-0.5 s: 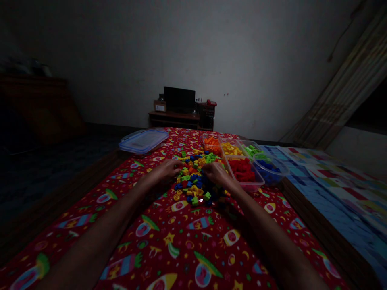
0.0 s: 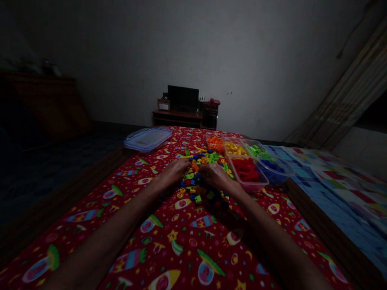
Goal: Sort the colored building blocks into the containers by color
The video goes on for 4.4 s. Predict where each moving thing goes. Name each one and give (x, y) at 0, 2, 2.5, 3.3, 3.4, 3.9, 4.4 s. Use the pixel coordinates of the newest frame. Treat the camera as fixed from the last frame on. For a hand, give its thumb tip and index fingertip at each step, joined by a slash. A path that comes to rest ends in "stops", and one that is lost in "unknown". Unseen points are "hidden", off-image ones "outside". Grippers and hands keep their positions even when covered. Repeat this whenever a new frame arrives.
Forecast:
left hand: (187, 172)/(191, 171) (197, 160)/(197, 163) (199, 160)/(200, 161) (199, 160)/(201, 151) (195, 157)/(197, 149) (189, 155)/(193, 152) (193, 171)/(199, 171)
right hand: (205, 176)/(201, 178) (200, 169)/(200, 167) (201, 169)/(201, 165) (196, 162)/(197, 168) (198, 162)/(199, 166) (234, 137)/(236, 141) unknown

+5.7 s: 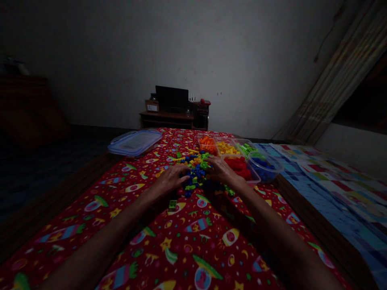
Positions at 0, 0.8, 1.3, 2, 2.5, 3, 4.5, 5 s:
handful of green blocks: hidden (203, 158) (205, 160) (237, 143) (246, 143) hidden hidden hidden
left hand: (189, 177)/(191, 172) (182, 170)/(186, 168) (184, 171)/(187, 170) (185, 172)/(188, 171) (186, 173)/(190, 173) (186, 174)/(190, 174) (198, 160)/(200, 157) (199, 162)/(200, 161)
right hand: (210, 170)/(204, 163) (200, 164)/(200, 158) (203, 165)/(201, 162) (233, 138)/(234, 139) (242, 137)/(246, 138) (240, 132)/(243, 133) (206, 159)/(204, 159) (204, 167)/(201, 163)

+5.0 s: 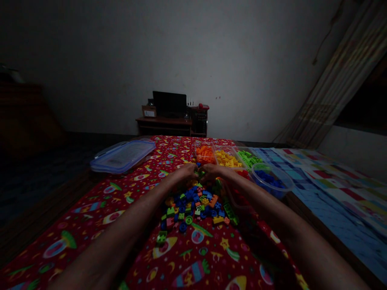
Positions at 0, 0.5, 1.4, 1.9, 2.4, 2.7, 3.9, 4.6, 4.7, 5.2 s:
handful of green blocks: (201, 173) (201, 175) (200, 176) (198, 189) (224, 162) (252, 151) hidden hidden hidden hidden
left hand: (196, 176)/(197, 175) (191, 178)/(193, 176) (191, 166)/(193, 175) (196, 175)/(198, 178) (172, 163)/(176, 162) (154, 171)/(157, 170) unknown
right hand: (201, 182)/(198, 177) (200, 183)/(197, 178) (201, 169)/(194, 175) (197, 173)/(183, 178) (220, 156)/(223, 156) (246, 147)/(248, 146) (207, 181)/(208, 182) (237, 223)/(228, 215) (237, 231)/(227, 216) (204, 206)/(193, 193)

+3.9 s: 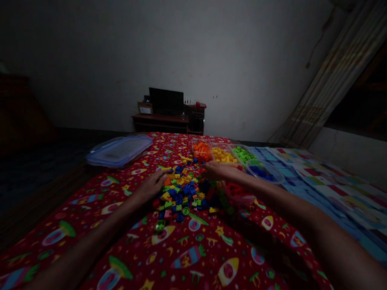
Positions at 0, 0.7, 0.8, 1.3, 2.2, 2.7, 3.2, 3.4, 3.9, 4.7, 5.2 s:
handful of green blocks: hidden hidden hidden hidden hidden (201, 182) (202, 184) (200, 187) (213, 191) (203, 196) (202, 197)
right hand: (203, 175)/(204, 176) (231, 213)/(223, 206) (231, 221)/(222, 208) (201, 197)/(190, 186) (207, 177)/(198, 169) (204, 188)/(196, 183) (202, 186)/(203, 182) (202, 191)/(201, 193) (212, 197)/(208, 196) (202, 207)/(200, 200) (200, 205)/(199, 202)

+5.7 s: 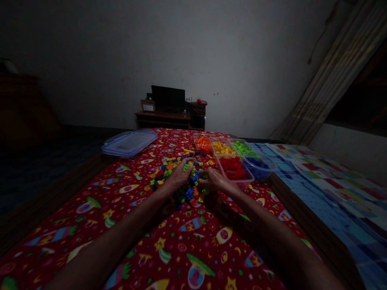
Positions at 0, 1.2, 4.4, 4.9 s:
left hand: (194, 166)/(195, 161) (194, 165)/(199, 162) (173, 168)/(175, 169) (167, 166)/(168, 168)
right hand: (200, 181)/(201, 183) (190, 167)/(187, 171) (199, 174)/(197, 177) (198, 172)/(198, 171)

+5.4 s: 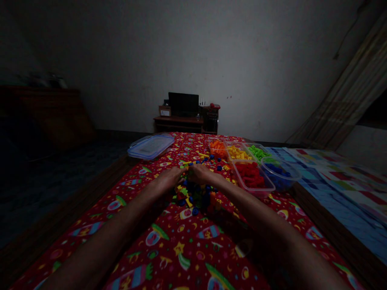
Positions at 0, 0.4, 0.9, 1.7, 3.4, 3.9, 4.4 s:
handful of green blocks: (189, 172) (187, 170) (199, 168) (209, 169) hidden hidden hidden
left hand: (182, 180)/(187, 175) (183, 178)/(187, 177) (186, 168)/(186, 164) (205, 163)/(208, 159) (203, 203)/(215, 196) (192, 187)/(193, 186) (194, 187)/(197, 189)
right hand: (189, 178)/(189, 177) (189, 177)/(187, 173) (193, 171)/(193, 173) (208, 160)/(204, 163) (229, 152)/(224, 151) (218, 183)/(214, 185) (217, 191)/(217, 194)

